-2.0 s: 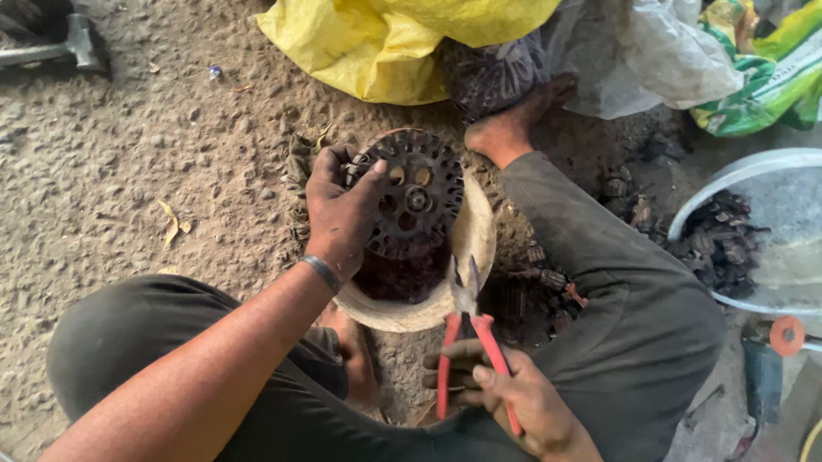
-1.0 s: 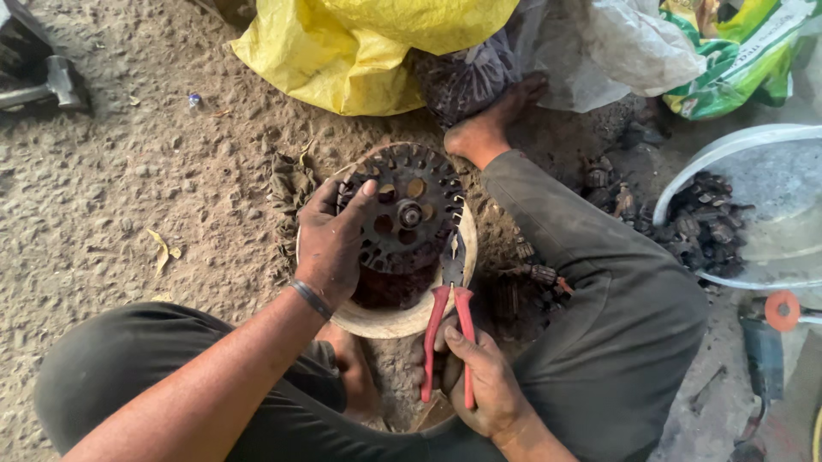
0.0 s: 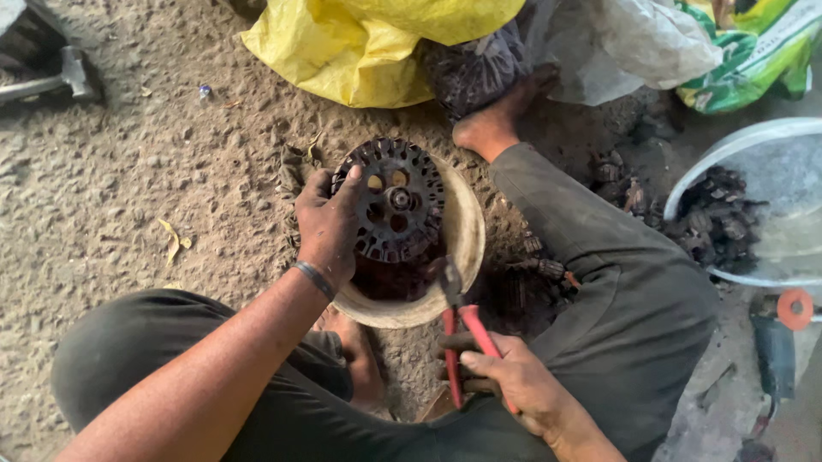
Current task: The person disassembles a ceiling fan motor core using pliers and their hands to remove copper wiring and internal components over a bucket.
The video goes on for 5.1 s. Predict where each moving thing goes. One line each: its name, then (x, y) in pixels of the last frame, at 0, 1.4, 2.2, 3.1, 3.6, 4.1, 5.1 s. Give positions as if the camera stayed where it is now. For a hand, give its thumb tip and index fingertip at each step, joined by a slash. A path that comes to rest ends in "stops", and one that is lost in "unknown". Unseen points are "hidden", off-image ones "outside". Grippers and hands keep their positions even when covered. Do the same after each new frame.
round slotted metal fan motor core: (390, 201) (396, 220) (409, 221) (415, 212) (403, 212) (391, 215) (410, 227)
red-handled pliers: (464, 323) (457, 295) (469, 308) (486, 319) (470, 285) (458, 304) (468, 336)
left hand: (353, 173)/(356, 181) (367, 182)/(369, 194) (385, 187)/(383, 196) (367, 168)/(374, 174) (360, 176)/(364, 178) (384, 178)/(369, 181) (385, 177)/(388, 180)
right hand: (468, 360)/(447, 347) (451, 330)/(462, 336) (460, 345)/(468, 338) (516, 358)/(497, 387) (462, 319)/(476, 309) (450, 347)/(456, 355) (501, 377)/(451, 357)

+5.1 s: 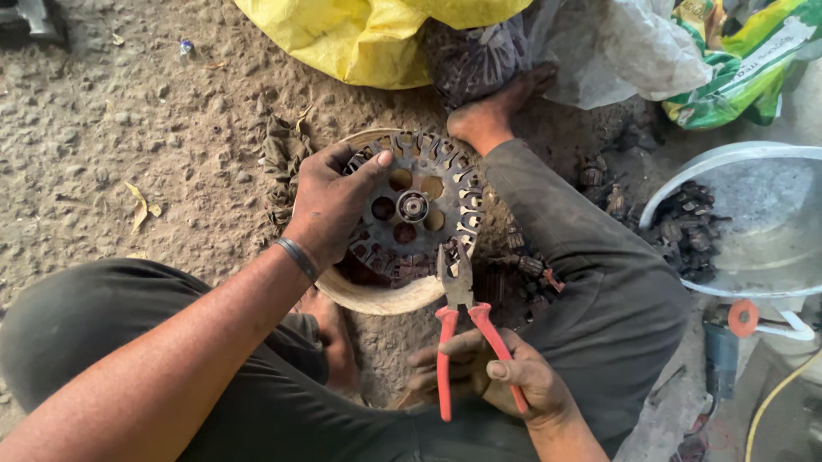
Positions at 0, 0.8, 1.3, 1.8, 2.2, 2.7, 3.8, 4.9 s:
round slotted metal fan motor core: (410, 207) (415, 206) (389, 207) (392, 196) (395, 189) (399, 195) (408, 186) (399, 191)
red-handled pliers: (464, 321) (462, 308) (448, 286) (451, 303) (467, 271) (443, 274) (459, 299) (451, 310)
left hand: (388, 152)/(390, 156) (387, 153)/(386, 166) (369, 159)/(356, 175) (368, 150)/(359, 168) (388, 163)/(361, 169) (408, 188)/(371, 187) (393, 139)/(380, 141) (381, 146)/(371, 157)
right hand: (496, 363)/(445, 341) (494, 344)/(445, 336) (452, 306)/(465, 299) (452, 349)/(430, 329) (477, 313)/(476, 273) (454, 320)/(455, 284) (456, 341)/(455, 350) (460, 330)/(456, 356)

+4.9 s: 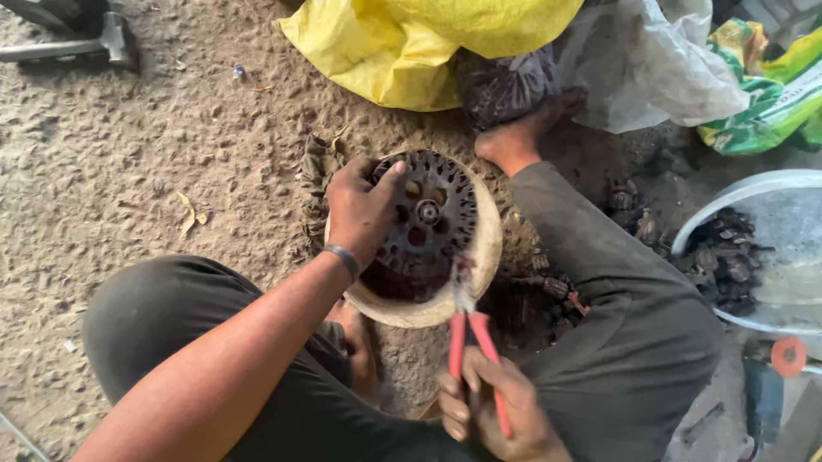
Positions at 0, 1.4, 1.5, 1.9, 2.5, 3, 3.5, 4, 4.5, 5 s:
round slotted metal fan motor core: (420, 210) (416, 208) (416, 207) (418, 203) (414, 204) (421, 204) (417, 200) (403, 195) (429, 228) (405, 241)
red-handled pliers: (469, 327) (466, 289) (463, 288) (465, 316) (465, 315) (497, 303) (479, 267) (453, 312) (455, 312) (446, 321)
left hand: (404, 167)/(395, 177) (411, 176)/(388, 179) (414, 179)/(388, 182) (402, 157)/(385, 168) (400, 156)/(390, 152) (398, 167)/(392, 182) (367, 174)/(382, 183) (363, 161)/(367, 175) (388, 181)/(415, 198) (400, 206)/(430, 220)
right hand: (478, 348)/(474, 373) (487, 348)/(478, 289) (483, 347)/(477, 292) (476, 339)/(460, 358) (459, 331)/(451, 350) (496, 351)/(509, 342) (486, 308)/(479, 336) (465, 370)/(436, 337) (463, 379)/(437, 338) (459, 380)/(440, 337)

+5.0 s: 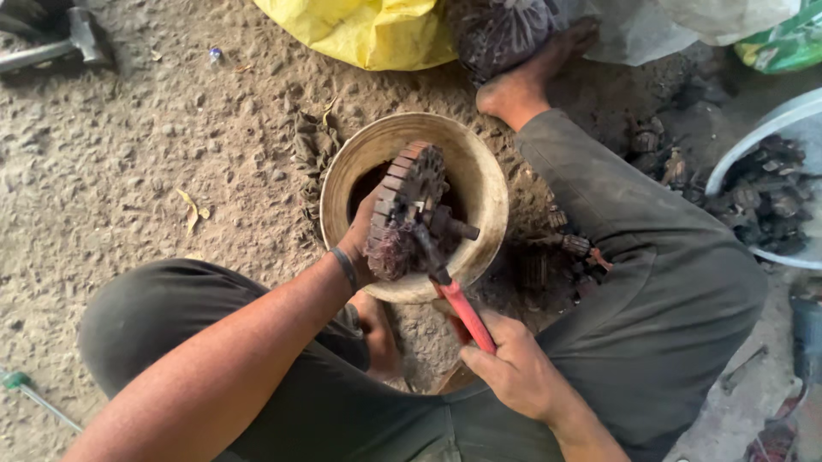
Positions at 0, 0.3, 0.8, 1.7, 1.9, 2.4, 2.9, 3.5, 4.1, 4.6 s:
round slotted metal fan motor core: (406, 209) (406, 201) (415, 205) (369, 175) (375, 184) (402, 200) (397, 202) (399, 209) (393, 196) (388, 180)
red-handled pliers: (450, 290) (472, 289) (481, 284) (482, 306) (488, 300) (475, 273) (487, 274) (482, 269) (442, 294) (432, 297)
left hand: (398, 172)/(431, 185) (395, 169)/(419, 182) (401, 170)/(422, 181) (341, 156)/(400, 170) (358, 166)/(409, 175) (389, 168)/(415, 181) (377, 173)/(410, 186) (386, 181)/(418, 191) (371, 172)/(414, 184) (367, 163)/(421, 177)
right hand: (464, 350)/(445, 307) (476, 339)/(472, 291) (495, 329)/(497, 302) (469, 350)/(465, 373) (495, 344)/(502, 327) (485, 324)/(480, 277) (518, 325)/(510, 280) (505, 323)/(485, 282) (449, 338)/(443, 353) (429, 350)/(414, 349)

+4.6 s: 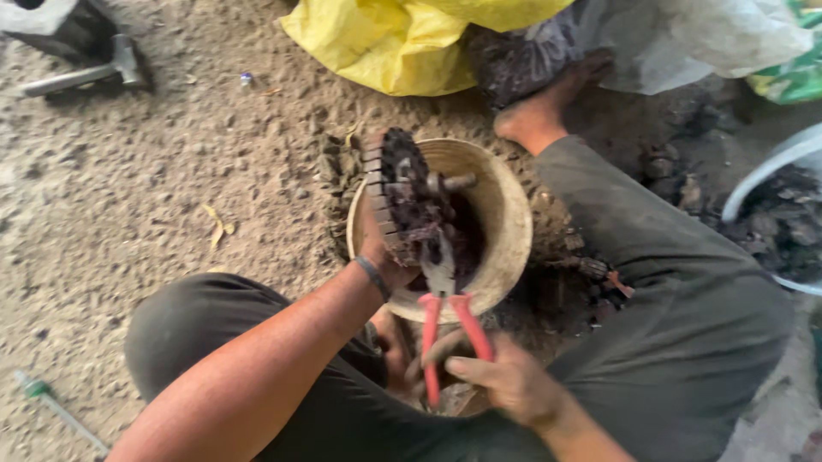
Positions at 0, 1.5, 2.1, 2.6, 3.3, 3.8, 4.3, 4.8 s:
round slotted metal fan motor core: (399, 196) (397, 201) (403, 202) (394, 204) (406, 203) (410, 201) (417, 195) (424, 200)
red-handled pliers: (446, 309) (477, 304) (456, 307) (433, 318) (440, 307) (478, 296) (476, 305) (439, 335)
tangled clump of copper wire: hidden (422, 234) (431, 236) (424, 232) (441, 239) (443, 232) (449, 225) (439, 229)
left hand: (379, 181)/(431, 193) (369, 179)/(427, 187) (377, 181)/(418, 189) (371, 181)/(428, 191) (383, 177)/(420, 188) (377, 177)/(415, 179) (382, 177)/(406, 186) (413, 187)/(461, 201)
right hand: (445, 362)/(430, 362) (478, 352)/(475, 312) (463, 365)/(474, 369) (465, 371)/(450, 376) (446, 390)/(417, 335) (492, 358)/(473, 297) (475, 358)/(467, 310) (447, 371)/(455, 402)

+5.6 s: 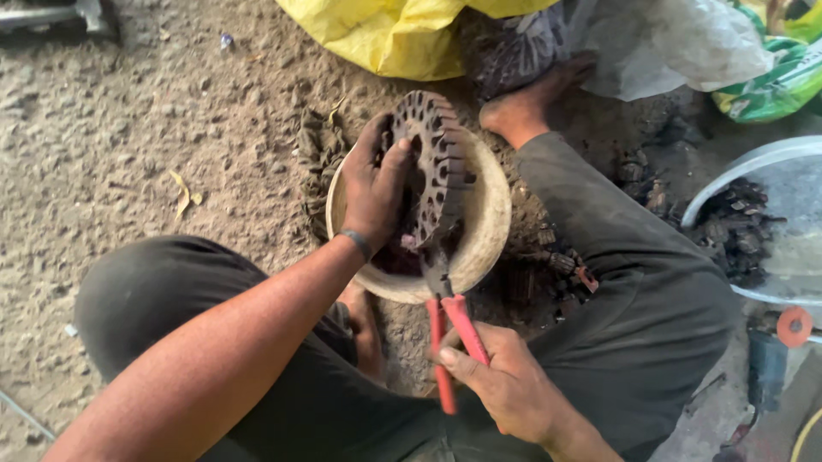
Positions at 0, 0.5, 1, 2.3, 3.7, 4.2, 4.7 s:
round slotted metal fan motor core: (426, 169) (404, 190) (404, 198) (399, 194) (418, 197) (393, 181) (421, 199)
red-handled pliers: (448, 311) (438, 314) (458, 334) (486, 307) (464, 309) (493, 297) (495, 265)
tangled clump of copper wire: (444, 239) (434, 219) (436, 242) (432, 243) (427, 264) (442, 237) hidden
left hand: (402, 144)/(387, 118) (401, 177)/(449, 187) (385, 174)/(428, 193) (381, 167)/(412, 184) (405, 168)/(433, 193) (377, 159)/(412, 170) (407, 163)/(431, 186)
right hand: (445, 355)/(438, 363) (457, 353)/(450, 380) (472, 400)/(446, 372) (487, 354)/(482, 315) (453, 337)/(454, 349) (484, 338)/(481, 314) (531, 304)/(502, 262)

